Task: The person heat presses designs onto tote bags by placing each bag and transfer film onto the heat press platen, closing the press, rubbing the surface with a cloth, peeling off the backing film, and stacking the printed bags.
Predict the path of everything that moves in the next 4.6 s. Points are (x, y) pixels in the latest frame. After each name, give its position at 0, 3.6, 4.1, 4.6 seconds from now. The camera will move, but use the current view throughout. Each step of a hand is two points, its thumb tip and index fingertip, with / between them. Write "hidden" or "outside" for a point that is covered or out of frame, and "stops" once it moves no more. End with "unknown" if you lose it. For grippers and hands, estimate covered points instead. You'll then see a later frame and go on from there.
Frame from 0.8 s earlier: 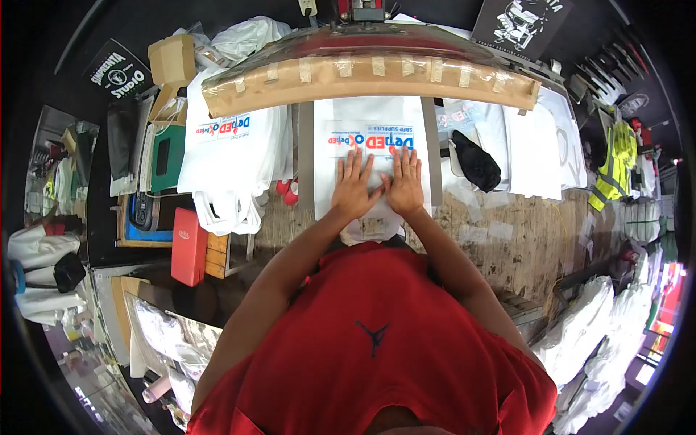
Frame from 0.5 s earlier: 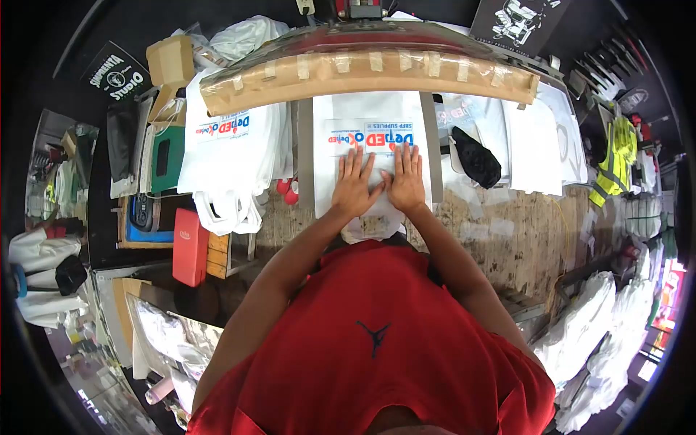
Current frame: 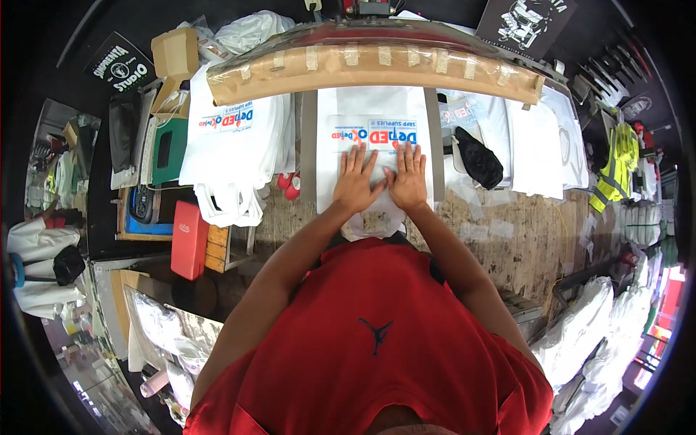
heat press upper platen with handle: (375, 43) hidden hidden (383, 93)

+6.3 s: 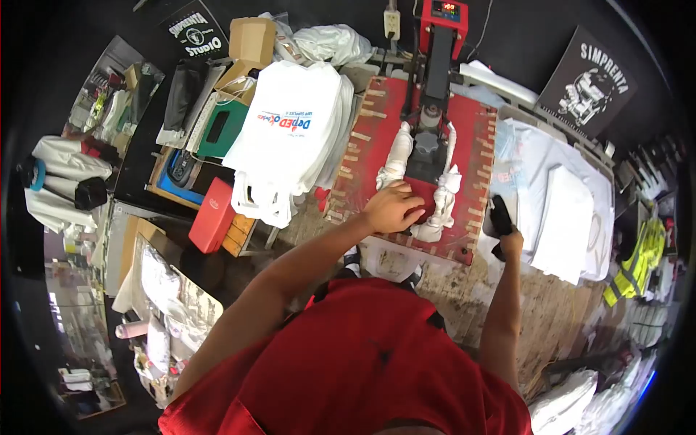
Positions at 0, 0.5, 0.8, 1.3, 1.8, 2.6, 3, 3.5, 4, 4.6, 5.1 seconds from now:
heat press upper platen with handle: (419, 165) (405, 162) (405, 162) (405, 162) (423, 160) (453, 158) (450, 169) (437, 172) (425, 162) (422, 161) (428, 170)
black cloth: (501, 223) (426, 262) (392, 246) (399, 234) (411, 205) (407, 213) (411, 213) (398, 232) (391, 229) (390, 230) (385, 229)
left hand: (420, 210)/(421, 202) (416, 279)/(437, 236) (398, 245)/(393, 210) (389, 216)/(401, 205) (415, 182)/(424, 169) (426, 162)/(421, 147) (433, 165)/(421, 138) (427, 137)/(400, 120) (425, 136)/(400, 126) (429, 135)/(399, 128) (424, 125)/(416, 96)
right hand: (507, 233)/(509, 222) (449, 266)/(447, 251) (412, 237)/(420, 220) (387, 271)/(398, 196) (404, 223)/(418, 190) (398, 232)/(418, 196) (398, 233)/(416, 195) (393, 243)/(403, 211) (382, 234)/(395, 208) (384, 231)/(398, 208) (386, 241)/(411, 213)

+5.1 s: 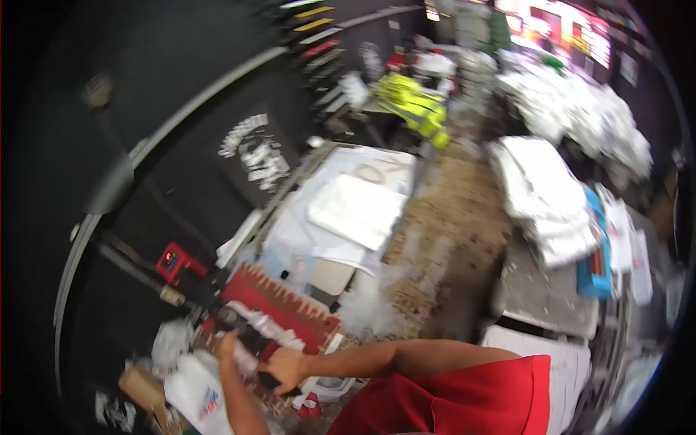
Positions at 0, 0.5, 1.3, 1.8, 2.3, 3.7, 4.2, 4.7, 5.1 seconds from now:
heat press upper platen with handle: (261, 332) (261, 328) (213, 335) stops
black cloth: (269, 378) (295, 362) (338, 344) (338, 350) (291, 383) (299, 334) (262, 383) (289, 331) (293, 335)
left hand: (232, 321)/(213, 317) (238, 364)/(249, 357) (291, 399)/(295, 399) (310, 410)/(306, 413) (298, 412)/(297, 413) (294, 419)/(304, 399) (294, 412)/(307, 397) (309, 406)/(318, 385) (307, 406)/(316, 392)
right hand: (276, 381)/(265, 359) (295, 360)/(273, 359) (331, 341)/(328, 341) (330, 356)/(328, 340) (274, 381)/(265, 378) (290, 331)/(284, 327) (260, 384)/(256, 380) (283, 328)/(277, 325) (259, 384)/(255, 379)

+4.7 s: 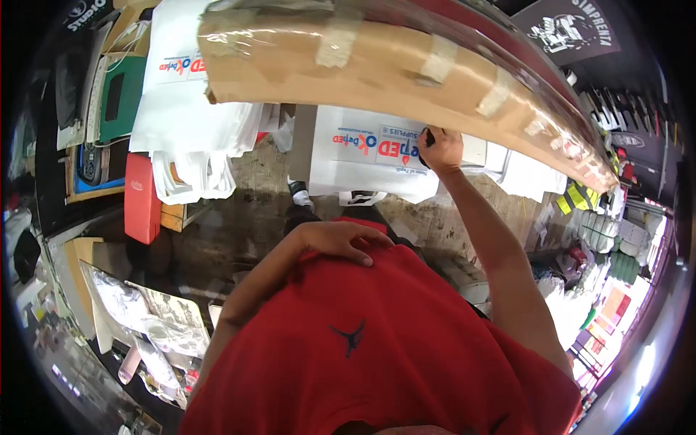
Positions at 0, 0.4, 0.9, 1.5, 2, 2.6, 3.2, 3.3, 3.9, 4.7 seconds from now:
white tote bag: (375, 150) (375, 150) (375, 150) (375, 150) (375, 150) (388, 133) (389, 136) (386, 134) (378, 123) (379, 129)
clear logo transfer film: (376, 146) (376, 146) (376, 146) (376, 146) (376, 146) (376, 146) (376, 146) (376, 146) (468, 204) hidden
black cloth: (427, 144) (422, 150) (414, 159) (305, 131) (423, 127) (341, 111) (388, 137) (406, 138) (464, 223) (476, 131)
left hand: (369, 268)/(390, 244) (362, 261)/(379, 246) (401, 269)/(404, 266) (368, 233)/(375, 222) (325, 173)/(319, 158) (323, 171)/(324, 157) (317, 191)/(318, 184) (309, 195)/(311, 191) (322, 192)/(318, 179) (321, 192)/(317, 181)
right hand: (428, 131)/(429, 122) (308, 121)/(310, 109) (410, 156)/(417, 151) (308, 130)/(312, 119) (414, 125)/(420, 122) (333, 141)/(336, 116) (387, 140)/(392, 129) (406, 140)/(413, 129) (471, 213)/(469, 211) (465, 191)/(457, 185)

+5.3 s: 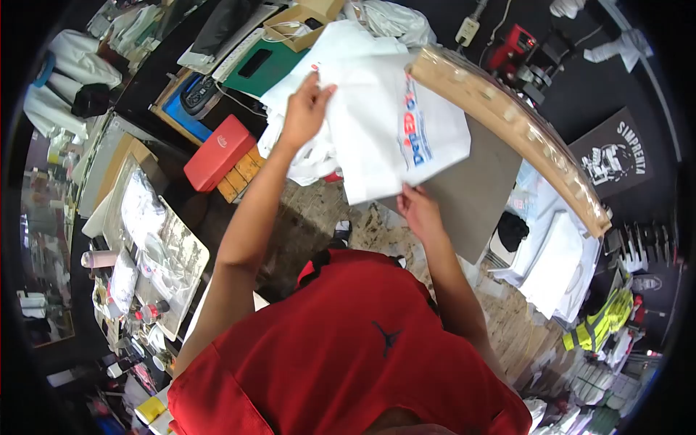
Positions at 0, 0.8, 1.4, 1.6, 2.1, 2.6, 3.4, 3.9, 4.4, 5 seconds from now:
white tote bag: (391, 125) (342, 87) (336, 95) stops
white tote bag: (552, 264) (552, 264) (552, 264) (568, 274) (576, 283) (540, 301) (454, 189) (441, 192) (444, 182) (447, 179)
left hand: (332, 86)/(323, 85) (279, 105)/(265, 107) (387, 238)/(385, 235) (386, 257)/(383, 252) (453, 282)/(446, 280) (514, 279)/(512, 276) (409, 178)/(401, 173) (392, 232)/(385, 234) (380, 207)/(379, 206) (381, 197)/(376, 193)
right hand: (405, 182)/(405, 182) (420, 226)/(417, 224) (522, 290)/(524, 292) (531, 293)/(541, 298) (547, 297)/(546, 293) (458, 331)/(463, 322) (428, 268)/(430, 268) (448, 264)/(445, 258) (465, 245)/(465, 250) (467, 247)/(470, 253)

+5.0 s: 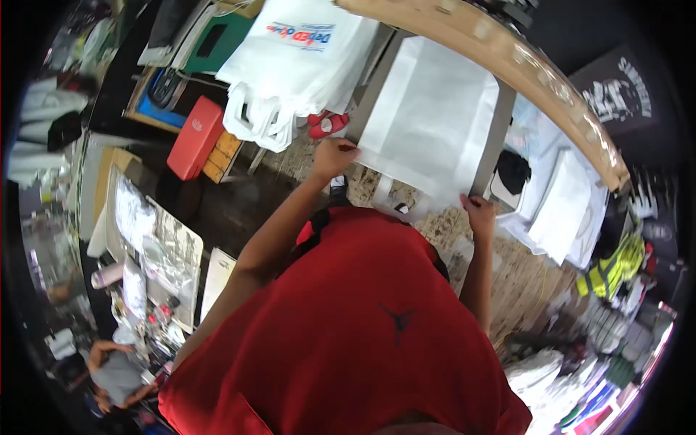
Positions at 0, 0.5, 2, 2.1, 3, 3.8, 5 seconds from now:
white tote bag: (428, 122) (438, 126) (445, 136) (446, 138) (439, 140) stops
left hand: (358, 151)/(353, 147) (360, 153)/(352, 151) (384, 153)/(381, 138) (411, 160)/(416, 139) (442, 159)/(460, 116) (445, 161)/(459, 116) (409, 111)/(405, 95)
right hand: (464, 195)/(469, 201) (465, 199)/(470, 204) (465, 200)/(470, 205) (466, 201)/(472, 206) (499, 108)/(501, 113) (510, 132)/(512, 135) (480, 132)/(496, 125)

